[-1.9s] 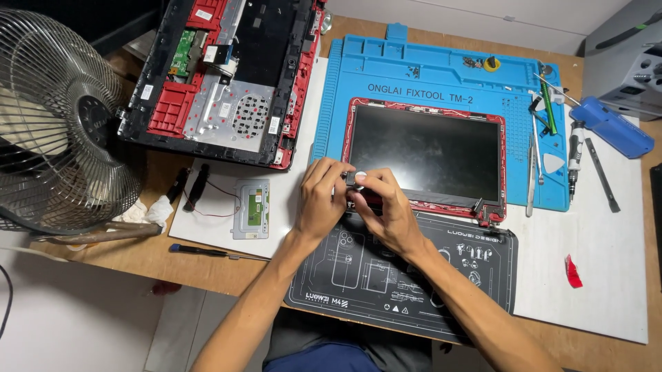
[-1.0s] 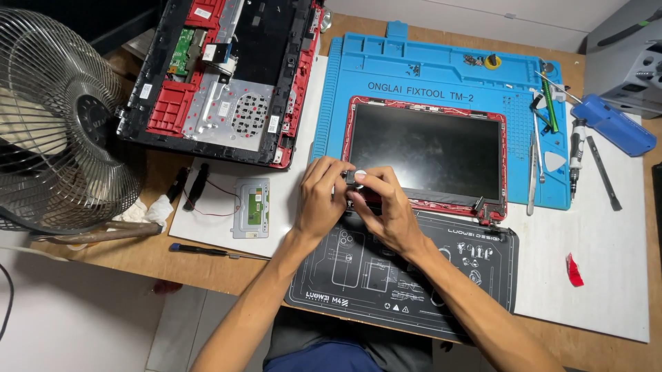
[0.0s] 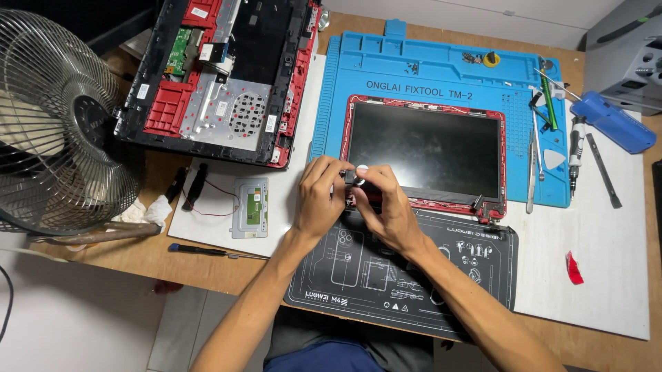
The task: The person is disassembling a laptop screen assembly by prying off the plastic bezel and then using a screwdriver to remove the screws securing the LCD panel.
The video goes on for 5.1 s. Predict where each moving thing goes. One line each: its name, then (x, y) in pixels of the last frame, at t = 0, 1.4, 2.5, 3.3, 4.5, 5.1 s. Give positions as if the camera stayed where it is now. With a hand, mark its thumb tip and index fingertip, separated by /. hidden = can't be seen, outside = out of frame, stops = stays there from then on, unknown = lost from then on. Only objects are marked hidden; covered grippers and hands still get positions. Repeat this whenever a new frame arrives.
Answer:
black precision screwdriver with silver cap: (359, 181) (359, 182) (359, 181) (359, 180) (383, 177) (384, 177)
left hand: (336, 173)/(352, 172) (337, 174)/(351, 174) (335, 174)/(351, 173) (337, 174)/(352, 173) (350, 174)/(361, 173) (357, 179)/(362, 176)
right hand: (356, 193)/(359, 171) (354, 194)/(360, 171) (355, 193)/(362, 167) (356, 192)/(360, 167) (368, 184)/(398, 157) (371, 182)/(384, 165)

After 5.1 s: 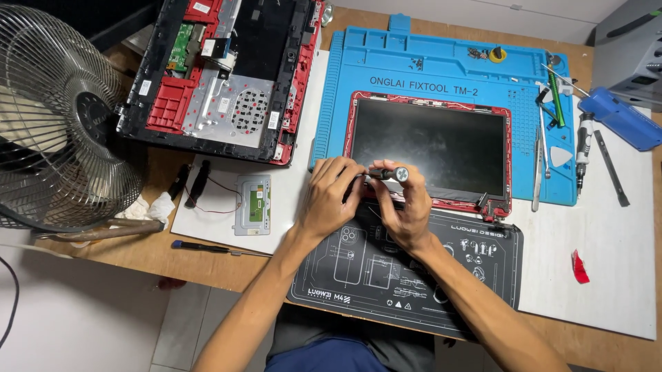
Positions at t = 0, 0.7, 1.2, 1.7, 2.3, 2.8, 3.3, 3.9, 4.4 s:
black precision screwdriver with silver cap: (388, 175) (378, 181) (371, 192) (393, 192) stops
left hand: (360, 176)/(365, 173) (361, 173)/(363, 172) (364, 174)/(361, 176) (368, 183)/(359, 175) stops
right hand: (374, 180)/(387, 163) (378, 180)/(374, 166) (365, 180)/(362, 169) (367, 182)/(361, 181) (368, 184)/(364, 183) stops

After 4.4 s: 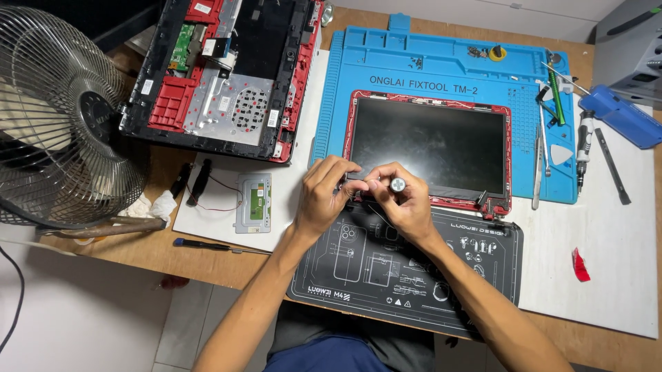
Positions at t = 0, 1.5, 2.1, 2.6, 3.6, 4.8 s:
black precision screwdriver with silver cap: (395, 186) (396, 188) (551, 93) (531, 99) (485, 104) (351, 178)
left hand: (369, 184)/(361, 173) (368, 181)/(360, 174) (369, 181)/(361, 175) (367, 178)/(360, 173) (344, 159)/(356, 159) (327, 171)/(350, 150)
right hand: (369, 181)/(367, 183) (372, 176)/(371, 175) (538, 94)/(538, 111) (523, 101)/(530, 101) (468, 122)/(467, 106) (347, 187)/(358, 170)

